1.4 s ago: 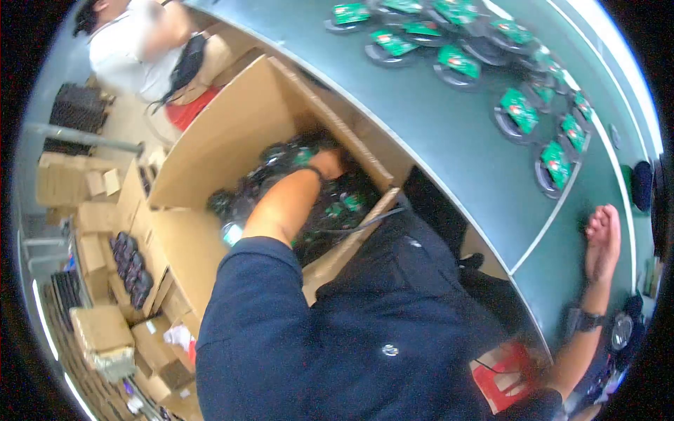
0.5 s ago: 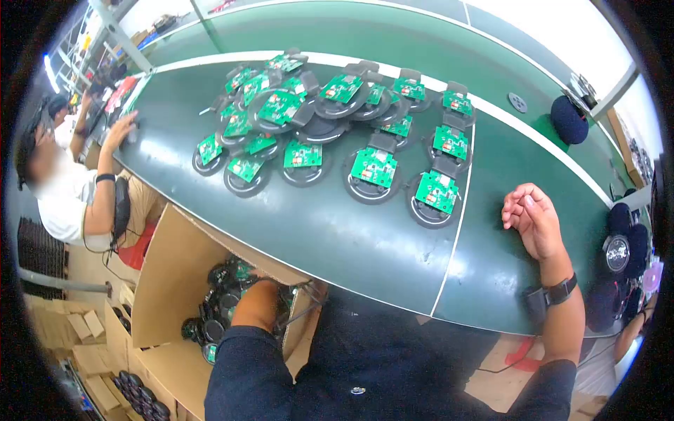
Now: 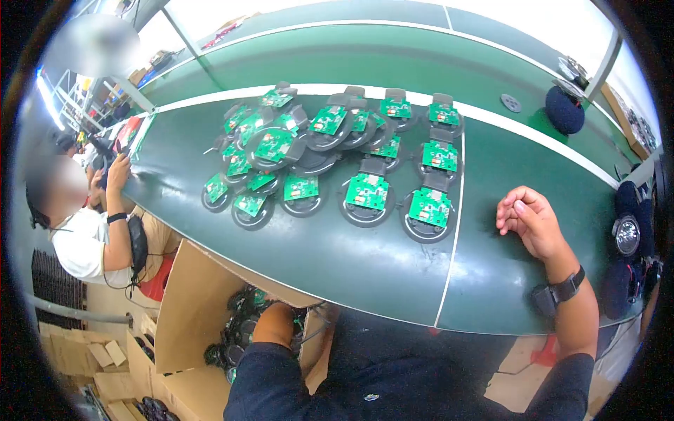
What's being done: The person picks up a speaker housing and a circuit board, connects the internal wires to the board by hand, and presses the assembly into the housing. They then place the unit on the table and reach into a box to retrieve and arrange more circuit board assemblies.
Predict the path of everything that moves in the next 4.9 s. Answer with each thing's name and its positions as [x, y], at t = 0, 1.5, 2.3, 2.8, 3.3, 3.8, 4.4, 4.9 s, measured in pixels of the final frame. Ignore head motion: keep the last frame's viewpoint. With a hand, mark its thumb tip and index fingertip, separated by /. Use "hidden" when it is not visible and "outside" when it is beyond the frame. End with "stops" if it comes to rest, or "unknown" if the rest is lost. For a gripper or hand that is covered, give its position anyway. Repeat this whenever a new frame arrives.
black disc with green circuit board: hidden hidden hidden [220, 314] [460, 231] [459, 200] [470, 137] [450, 107]
black disc with green circuit board: hidden hidden hidden hidden hidden [430, 176] [440, 128] [428, 97]
black disc with green circuit board: hidden hidden [259, 291] [171, 299] [382, 166] [347, 138] [345, 111] [342, 111]
black disc with green circuit board: hidden hidden hidden [186, 290] [465, 175] [430, 132] [341, 85] [318, 93]
left hand: [302, 209]/[289, 197] [276, 303]/[272, 283] [262, 297]/[253, 279] [185, 309]/[195, 300] [451, 210]/[460, 207] [424, 147]/[431, 137] [379, 113]/[326, 81] [359, 109]/[305, 82]
right hand: [515, 202]/[506, 204] [529, 191]/[518, 191] [517, 197]/[508, 199] [494, 222]/[486, 222] [486, 259]/[456, 242] [488, 224]/[476, 184] [481, 144]/[474, 128] [458, 115]/[458, 98]

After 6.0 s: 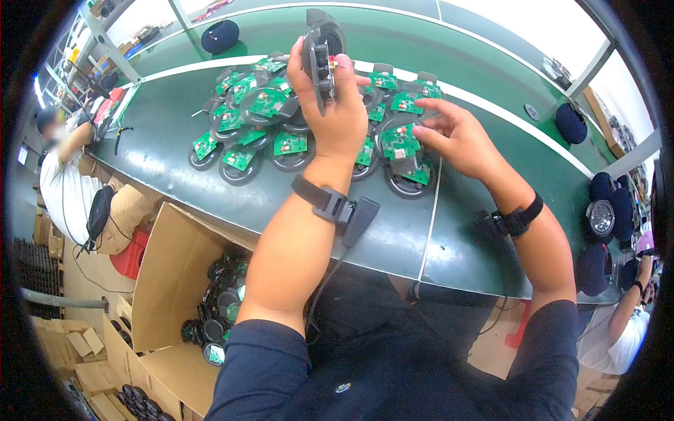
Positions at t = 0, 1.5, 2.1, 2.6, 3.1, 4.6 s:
black disc with green circuit board: [401, 142] [396, 122] stops
black disc with green circuit board: [321, 68] [453, 85] [411, 81] [397, 88] stops
black disc with green circuit board: [326, 44] [361, 100] [369, 98] [355, 93] stops
left hand: [345, 63]/[308, 45] [382, 104]/[372, 82] [395, 95]/[387, 87] [186, 124]/[217, 105] [255, 287]/[237, 270] [295, 283]/[293, 270]
right hand: [416, 132]/[416, 108] [462, 97]/[470, 86] [434, 90]/[431, 73] [472, 82]/[465, 80] [476, 80]/[471, 79] [488, 130]/[489, 150]

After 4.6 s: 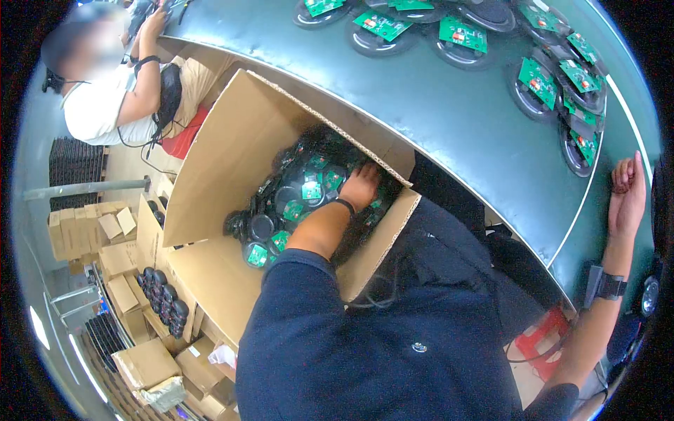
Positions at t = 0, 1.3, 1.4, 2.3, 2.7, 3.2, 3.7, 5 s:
black disc with green circuit board: hidden hidden hidden hidden hidden [320, 177] [508, 121] [554, 20]
black disc with green circuit board: hidden hidden hidden hidden hidden [327, 199] [452, 191] [636, 234]
black disc with green circuit board: hidden hidden hidden hidden hidden hidden [515, 223] [613, 231]
black disc with green circuit board: hidden hidden hidden hidden hidden hidden [506, 243] [598, 254]
left hand: [371, 195]/[372, 179] [372, 175]/[355, 157] [369, 176]/[354, 155] [385, 174]/[385, 157] [385, 183]/[387, 162] [325, 193]/[307, 164] [503, 248]/[442, 31] [559, 42]/[565, 20]
right hand: [635, 153]/[629, 171] [623, 147]/[619, 168] [624, 147]/[619, 169] [618, 148]/[613, 172] [617, 148]/[611, 173] [619, 151]/[612, 174] [598, 294]/[578, 190] [623, 256]/[617, 227]

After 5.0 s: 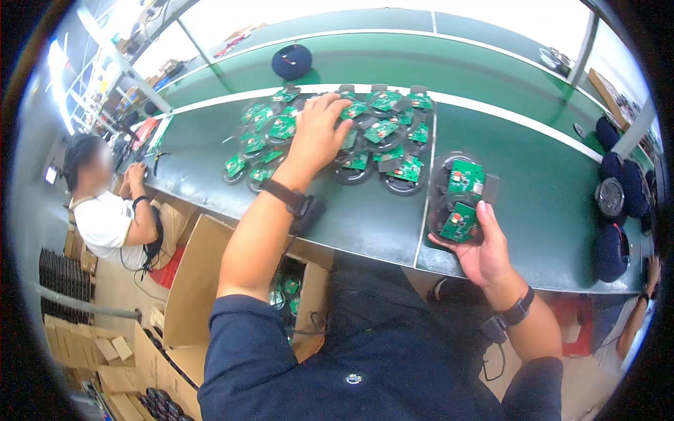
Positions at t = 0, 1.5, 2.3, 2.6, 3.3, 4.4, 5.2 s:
black disc with green circuit board: [462, 179] [343, 113] stops
black disc with green circuit board: [453, 198] [443, 196] [385, 110] stops
black disc with green circuit board: [456, 222] [446, 227] [444, 222] [447, 223] [311, 102] hidden hidden
left hand: [349, 122]/[346, 104] [403, 153]/[398, 140] [376, 129]/[377, 117] [424, 202]/[425, 174] [300, 105]/[297, 96] [301, 291]/[298, 269] [303, 309]/[301, 291]
right hand: [482, 202]/[463, 192] [468, 205]/[454, 183] [458, 217]/[444, 196] [451, 229]/[449, 204] [447, 224]/[437, 208] [464, 222]/[456, 214] [469, 219]/[458, 212]

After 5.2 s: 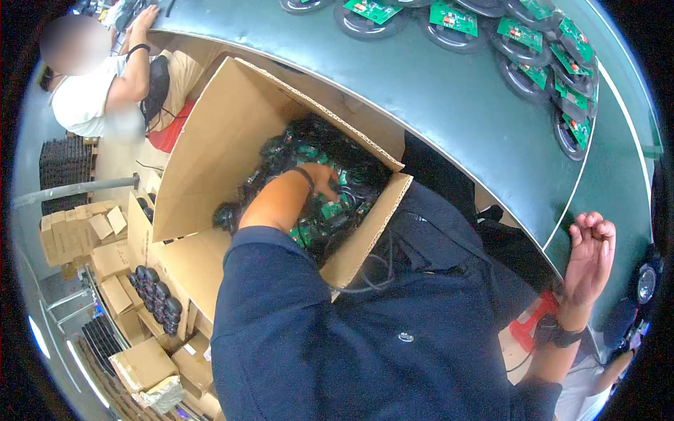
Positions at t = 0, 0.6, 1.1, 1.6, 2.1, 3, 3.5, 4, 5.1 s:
black disc with green circuit board: hidden hidden hidden [294, 187] [305, 175] [592, 79] [547, 9] [539, 15] [539, 15]
black disc with green circuit board: hidden hidden hidden [300, 159] [289, 107] outside outside [543, 59] [512, 171]
black disc with green circuit board: hidden hidden hidden hidden [250, 99] outside outside [568, 45] hidden
left hand: [335, 200]/[336, 174] [328, 209]/[344, 185] [324, 222]/[345, 194] [300, 173]/[299, 148] [274, 133]/[265, 89] outside outside [557, 45]/[546, 14] outside
right hand: [606, 246]/[599, 225] [604, 253]/[596, 237] [599, 258]/[592, 240] [592, 250]/[587, 236] [458, 301]/[455, 257] [619, 132]/[627, 97] unknown

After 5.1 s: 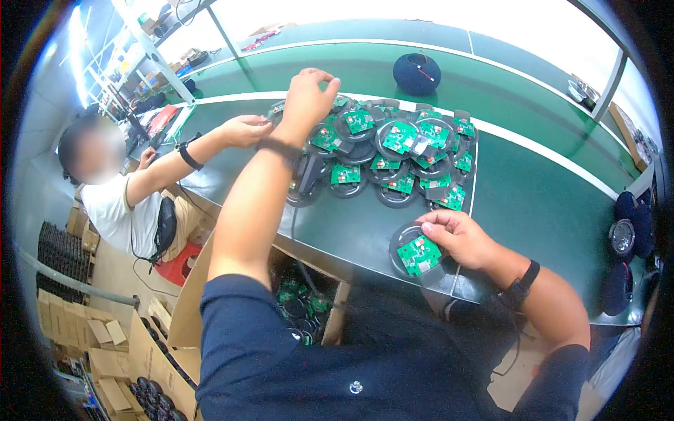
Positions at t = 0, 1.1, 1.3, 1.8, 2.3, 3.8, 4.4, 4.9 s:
dark blue round speaker housing: [417, 74] [417, 74] [417, 74] [417, 74] [417, 74] [417, 74] [444, 80] [498, 106]
black disc with green circuit board: [418, 253] [351, 188] stops
left hand: [338, 87]/[327, 88] [278, 276]/[286, 280] [293, 297]/[288, 295] [328, 315]/[319, 294] [337, 307]/[334, 287] [340, 299]/[335, 293] [340, 310]/[334, 296] [339, 306]/[328, 293]
right hand: [422, 228]/[413, 229] [375, 181]/[366, 161] [369, 223]/[358, 197] [429, 302]/[411, 274] [427, 296]/[413, 270] [452, 183]/[452, 153] [451, 87]/[457, 67] [511, 123]/[515, 98]

